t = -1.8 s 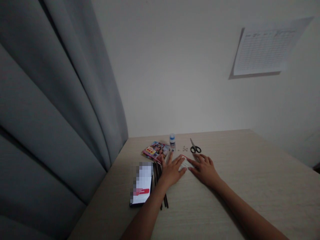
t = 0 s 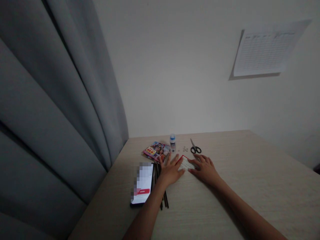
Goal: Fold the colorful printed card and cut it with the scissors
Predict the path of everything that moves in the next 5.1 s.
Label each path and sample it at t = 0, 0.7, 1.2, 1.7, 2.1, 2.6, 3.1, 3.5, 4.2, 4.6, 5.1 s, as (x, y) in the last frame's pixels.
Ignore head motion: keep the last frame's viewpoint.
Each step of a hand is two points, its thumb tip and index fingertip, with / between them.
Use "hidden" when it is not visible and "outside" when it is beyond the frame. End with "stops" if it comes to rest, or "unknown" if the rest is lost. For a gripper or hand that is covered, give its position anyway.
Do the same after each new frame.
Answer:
left hand: (185, 170)/(184, 158) (175, 170)/(175, 158) (169, 170)/(171, 158) (166, 172)/(167, 158) (174, 167)/(174, 157) (184, 171)/(184, 161) (183, 171)/(184, 160) (183, 171)/(184, 160) (183, 171)/(184, 161) (183, 171)/(184, 160) (185, 170)/(184, 161)
right hand: (190, 170)/(189, 160) (190, 169)/(189, 159) (191, 169)/(189, 160) (191, 169)/(190, 160) (191, 169)/(189, 159) (189, 170)/(189, 161) (191, 169)/(191, 159) (197, 168)/(197, 158) (205, 167)/(200, 157) (206, 166)/(201, 157) (197, 166)/(192, 163)

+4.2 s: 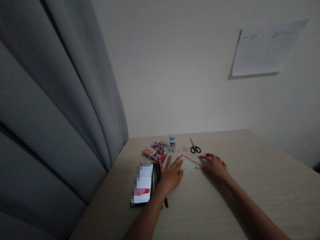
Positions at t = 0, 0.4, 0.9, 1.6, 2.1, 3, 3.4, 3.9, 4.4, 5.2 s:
left hand: (182, 171)/(183, 160) (183, 170)/(184, 160) (185, 170)/(184, 161) (187, 171)/(183, 161) (183, 170)/(181, 158) (171, 169)/(171, 158) (169, 169)/(169, 157) (166, 169)/(166, 157) (164, 170)/(165, 155) (174, 170)/(176, 165)
right hand: (204, 167)/(200, 157) (206, 166)/(200, 157) (197, 165)/(192, 163) (190, 169)/(193, 162) (193, 168)/(192, 161) (195, 168)/(193, 161) stops

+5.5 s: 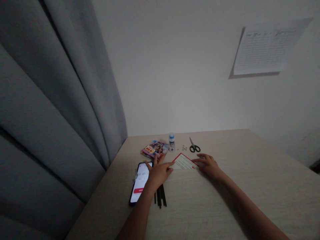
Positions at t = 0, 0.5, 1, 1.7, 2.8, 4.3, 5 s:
black-handled scissors: (193, 145) (193, 145) (193, 145) (193, 145) (194, 147) (198, 151) (198, 151)
right hand: (201, 167)/(193, 160) (206, 169)/(195, 160) (203, 167)/(196, 161) (199, 168)/(194, 168) (199, 159)/(196, 154) (196, 163)/(195, 160) (196, 165)/(192, 163)

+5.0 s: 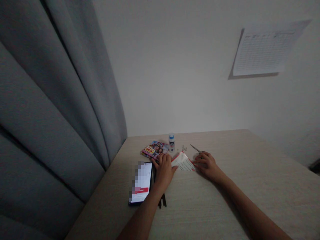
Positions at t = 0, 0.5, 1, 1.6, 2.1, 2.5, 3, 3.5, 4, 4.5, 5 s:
colorful printed card: (182, 162) (182, 161) (182, 161) (182, 165) (184, 166) (184, 170) (184, 170) (185, 170) (186, 170) (185, 166) (186, 166)
black-handled scissors: (198, 151) (198, 151) (198, 151) (198, 151) (198, 151) (198, 151) (198, 151) (198, 151) (198, 151) (200, 152) (204, 155)
left hand: (175, 166)/(172, 159) (175, 166)/(173, 158) (175, 166)/(172, 159) (174, 164)/(174, 165) (175, 166)/(173, 167) (177, 171)/(175, 162) (179, 169)/(182, 164) (183, 175)/(183, 164) (183, 175)/(184, 164) (178, 168)/(175, 160) (177, 168)/(175, 159)
right hand: (197, 166)/(192, 163) (196, 168)/(192, 163) (195, 168)/(193, 164) (196, 167)/(196, 166) (196, 168)/(196, 169) (196, 168)/(193, 167) (192, 172)/(184, 164) (192, 177)/(185, 164) (193, 173)/(186, 164) (207, 158)/(204, 157) (207, 160)/(207, 158)

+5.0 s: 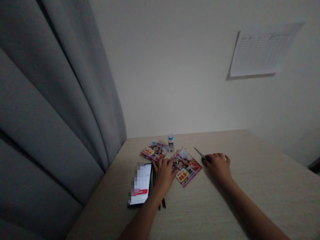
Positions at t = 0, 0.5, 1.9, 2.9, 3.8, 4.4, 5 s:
colorful printed card: (185, 167) (186, 167) (186, 167) (186, 167) (189, 155) (189, 158) (183, 152)
black-handled scissors: (202, 156) (203, 157) (202, 157) (197, 159) (202, 152) (204, 152) (208, 146)
left hand: (176, 169)/(174, 160) (176, 169)/(175, 160) (177, 169)/(175, 160) (177, 169)/(176, 161) (181, 164)/(181, 164) (188, 171)/(186, 169) (185, 164)/(182, 165)
right hand: (206, 160)/(206, 158) (208, 161)/(206, 156) (207, 162)/(206, 159) (201, 163)/(199, 156) (205, 157)/(203, 149) (206, 156)/(203, 149) (208, 152)/(208, 147)

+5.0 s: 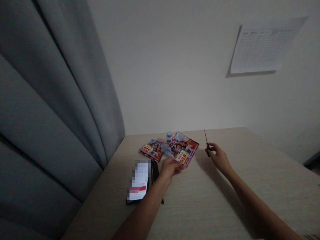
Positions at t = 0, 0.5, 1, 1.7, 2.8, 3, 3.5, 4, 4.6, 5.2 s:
colorful printed card: (182, 149) (174, 145) (170, 144) (169, 144) (169, 144) (169, 144) stops
black-handled scissors: (207, 143) (194, 160) (191, 167) stops
left hand: (184, 161)/(181, 162) (179, 156)/(176, 157) stops
right hand: (207, 149)/(206, 144) (195, 164)/(193, 162) (191, 172)/(190, 173) stops

